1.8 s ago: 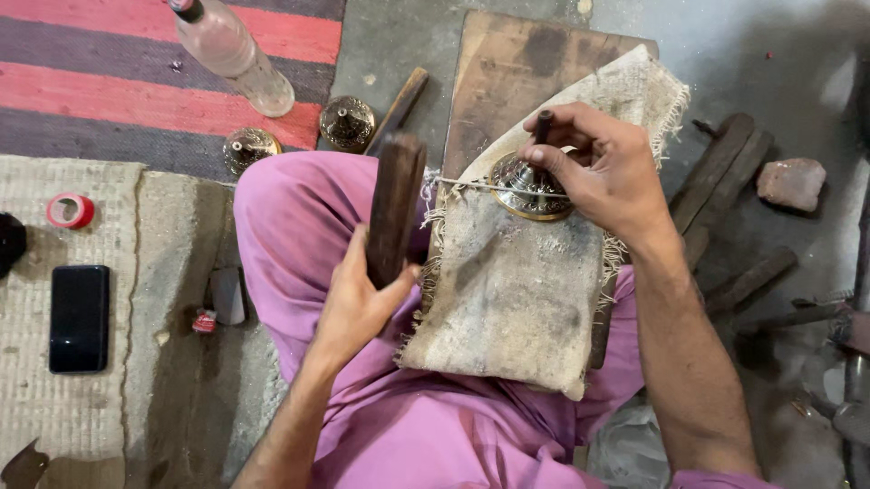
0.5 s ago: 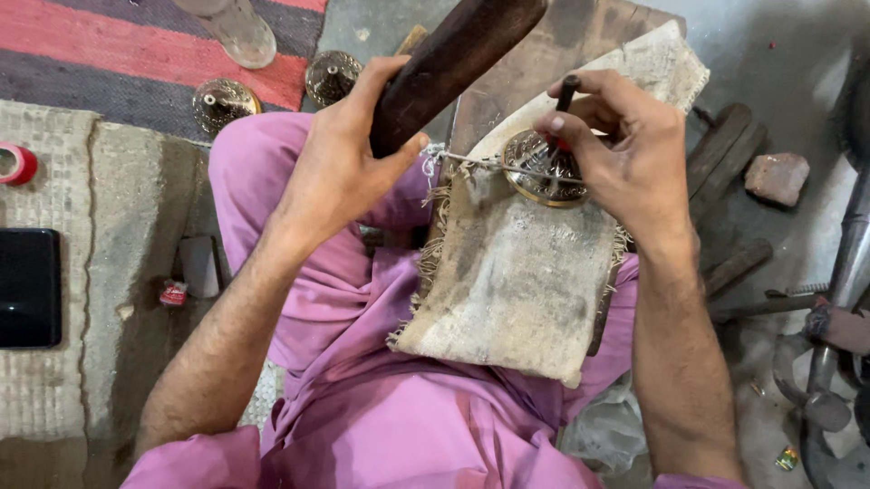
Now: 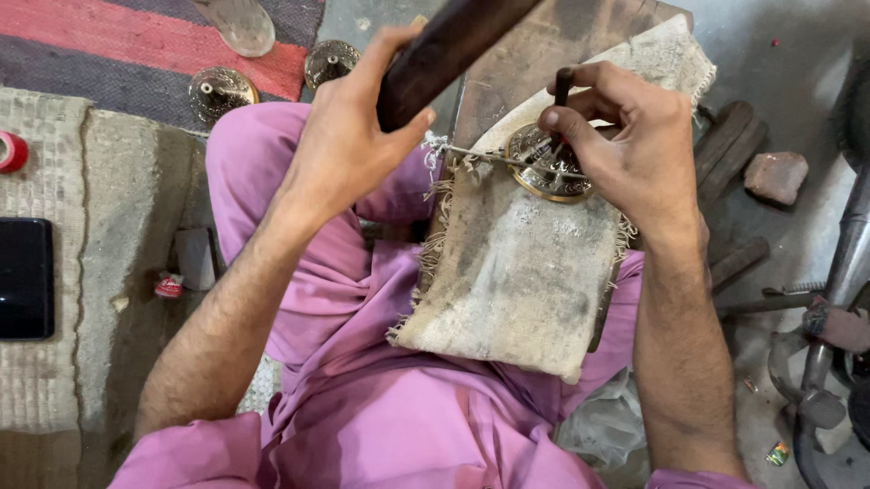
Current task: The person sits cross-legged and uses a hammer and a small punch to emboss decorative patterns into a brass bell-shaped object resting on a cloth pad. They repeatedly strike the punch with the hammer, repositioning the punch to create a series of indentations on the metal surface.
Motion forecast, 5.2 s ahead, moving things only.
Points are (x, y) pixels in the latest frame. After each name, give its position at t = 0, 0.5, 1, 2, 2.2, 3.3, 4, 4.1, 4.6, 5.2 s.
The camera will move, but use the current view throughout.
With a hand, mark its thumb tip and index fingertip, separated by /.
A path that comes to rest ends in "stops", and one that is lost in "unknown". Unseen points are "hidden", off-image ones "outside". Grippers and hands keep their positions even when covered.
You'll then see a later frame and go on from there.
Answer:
dark wooden mallet stick: (428, 65) (446, 55) (444, 74) (452, 76) (452, 71) (492, 110) (481, 104) (479, 97) (483, 96) (485, 92)
small metal punch with red tape: (559, 106) (563, 101) (567, 100) (571, 97) (623, 98) (592, 134) (604, 121) (600, 122) (595, 118) (601, 113)
left hand: (428, 114)/(415, 34) (422, 98)/(443, 3) (421, 93)/(447, 3) (419, 95)/(454, 10) (447, 130)/(438, 34) (467, 140)/(485, 63) (472, 156)/(468, 75) (474, 153)/(467, 72) (443, 132)/(494, 50) (453, 130)/(500, 31)
right hand: (550, 109)/(561, 79) (555, 107)/(566, 82) (560, 103)/(566, 79) (576, 104)/(571, 75) (616, 99)/(611, 82) (589, 140)/(585, 116) (595, 125)/(599, 97) (593, 127)/(595, 98) (595, 124)/(594, 100) (597, 118)/(595, 88)

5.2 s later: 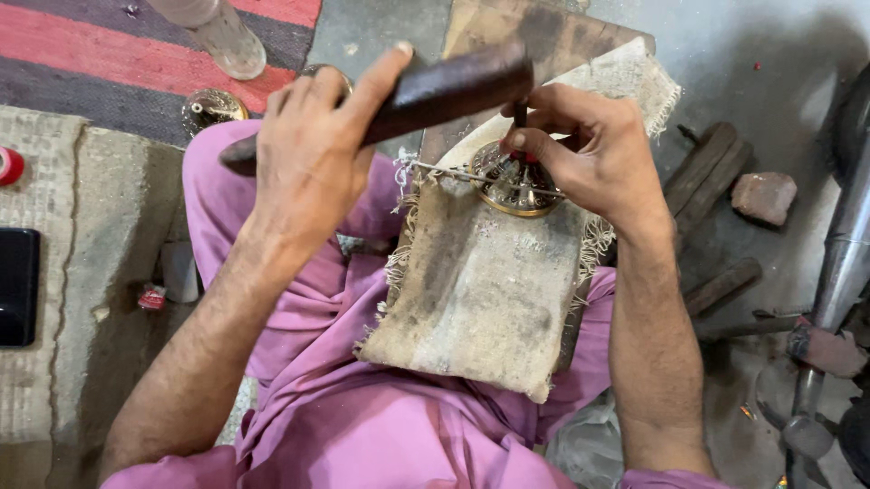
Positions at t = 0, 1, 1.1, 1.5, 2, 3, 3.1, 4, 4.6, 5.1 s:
dark wooden mallet stick: (394, 109) (412, 117) (419, 101) (413, 119) (415, 117) (448, 86) (445, 83) (454, 89) (456, 86) (413, 107)
small metal punch with red tape: (521, 130) (535, 135) (536, 134) (550, 138) (559, 133) (566, 133) (564, 133) (565, 132) (570, 131) (573, 129)
left hand: (372, 147)/(395, 49) (373, 135)/(412, 55) (387, 133)/(422, 52) (385, 155)/(417, 69) (451, 176)/(420, 111) (449, 135)/(462, 40) (445, 127)/(469, 33) (434, 109)/(483, 29) (427, 98)/(493, 28) (394, 130)/(440, 60)
right hand: (517, 136)/(512, 106) (530, 140)/(524, 113) (532, 141)/(527, 113) (545, 143)/(538, 118) (553, 146)/(549, 121) (558, 142)/(559, 119) (555, 144)/(558, 120) (563, 134)/(560, 113) (564, 137)/(562, 115) (580, 130)/(580, 114)

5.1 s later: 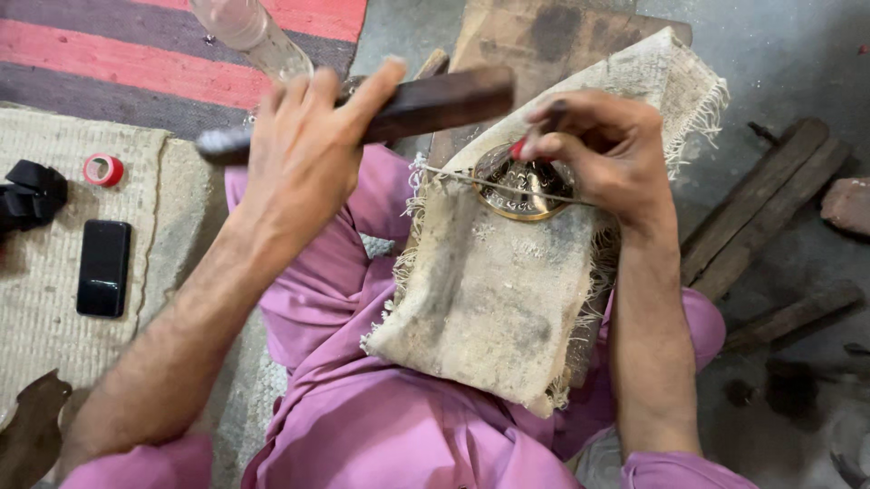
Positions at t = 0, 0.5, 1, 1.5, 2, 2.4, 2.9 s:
dark wooden mallet stick: (374, 115) (344, 247) (333, 280) (326, 235) (309, 175) (290, 96) (284, 91)
small metal punch with red tape: (540, 133) (712, 183) (677, 200) (682, 167) (438, 114) (429, 115) (434, 107)
left hand: (352, 139)/(387, 67) (435, 234)/(420, 143) (490, 250)/(526, 155) (349, 256)/(342, 174) (312, 221)/(299, 179) (294, 139)/(282, 62) (287, 131)/(279, 61)
right hand: (548, 134)/(545, 116) (736, 167)/(739, 162) (685, 177)/(688, 170) (680, 161)/(699, 142) (432, 122)/(433, 93) (426, 122)/(426, 95) (424, 109)/(431, 90)

